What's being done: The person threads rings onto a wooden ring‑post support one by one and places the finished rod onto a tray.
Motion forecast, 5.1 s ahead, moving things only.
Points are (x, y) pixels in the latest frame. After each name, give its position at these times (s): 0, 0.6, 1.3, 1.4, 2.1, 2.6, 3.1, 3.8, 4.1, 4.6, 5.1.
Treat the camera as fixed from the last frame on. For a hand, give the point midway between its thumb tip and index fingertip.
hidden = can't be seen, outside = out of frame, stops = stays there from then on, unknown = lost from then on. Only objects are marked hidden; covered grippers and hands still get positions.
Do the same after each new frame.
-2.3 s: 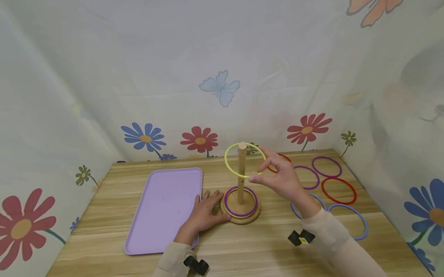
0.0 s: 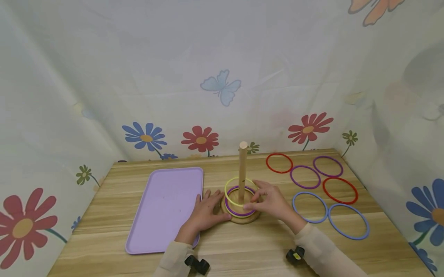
right hand: (244, 204) (243, 207) (243, 208) (242, 206) (250, 190) (277, 181) (307, 180) (304, 185) (304, 185) (303, 184) (302, 181)

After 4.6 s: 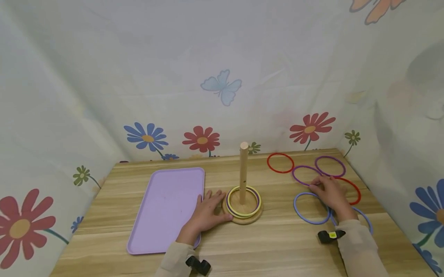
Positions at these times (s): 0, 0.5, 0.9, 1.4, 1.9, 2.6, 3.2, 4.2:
purple plastic ring: (307, 175) (306, 175) (308, 171) (308, 165) (308, 159) (306, 153) (302, 145) (288, 137)
right hand: (305, 184) (303, 181) (305, 178) (304, 174) (305, 170) (306, 165) (303, 160) (294, 153)

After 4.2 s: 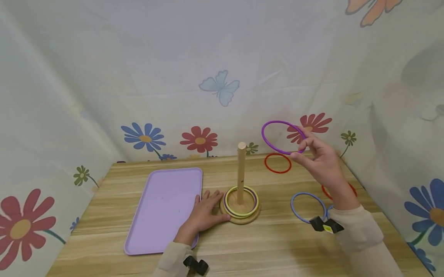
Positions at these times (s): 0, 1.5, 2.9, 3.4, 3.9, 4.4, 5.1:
purple plastic ring: (284, 138) (252, 149) (246, 172) (246, 178) (245, 183) (244, 188) (243, 195)
right hand: (290, 153) (260, 164) (254, 186) (252, 192) (250, 196) (249, 201) (248, 206)

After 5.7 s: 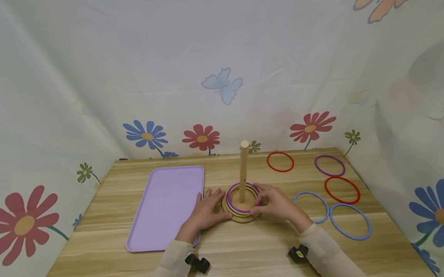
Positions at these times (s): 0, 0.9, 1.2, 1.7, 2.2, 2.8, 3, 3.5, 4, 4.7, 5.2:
light blue plastic ring: (311, 208) (311, 208) (311, 208) (311, 208) (311, 207) (306, 206) (305, 206) (302, 199) (301, 193) (300, 189) (298, 181)
right hand: (249, 207) (250, 197) (264, 192) (296, 197) (315, 215) (311, 216) (311, 216) (306, 208) (305, 203) (305, 200) (303, 193)

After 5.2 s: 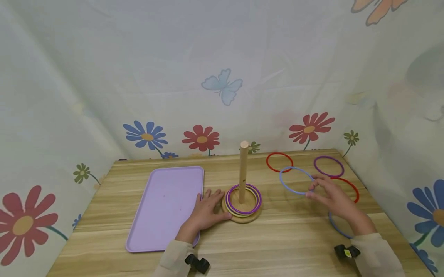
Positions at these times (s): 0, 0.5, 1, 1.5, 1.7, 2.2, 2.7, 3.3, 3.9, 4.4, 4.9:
light blue plastic ring: (298, 181) (296, 173) (293, 166) (290, 159) (289, 155) (282, 147) (274, 142) (266, 140) (253, 148) (249, 157) (248, 167)
right hand: (303, 193) (301, 186) (300, 178) (299, 172) (298, 169) (292, 161) (286, 156) (279, 155) (266, 162) (262, 170) (260, 179)

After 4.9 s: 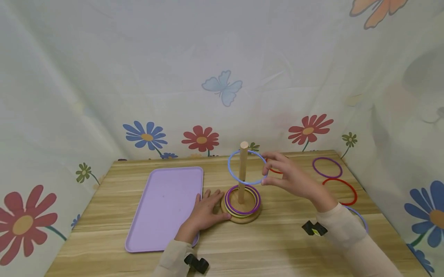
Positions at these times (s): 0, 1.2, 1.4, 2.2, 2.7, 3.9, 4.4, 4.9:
light blue plastic ring: (248, 167) (245, 182) (245, 186) (244, 195) (243, 198) stops
right hand: (260, 179) (256, 193) (255, 196) (252, 203) (252, 205) (271, 179) (280, 170) (277, 173)

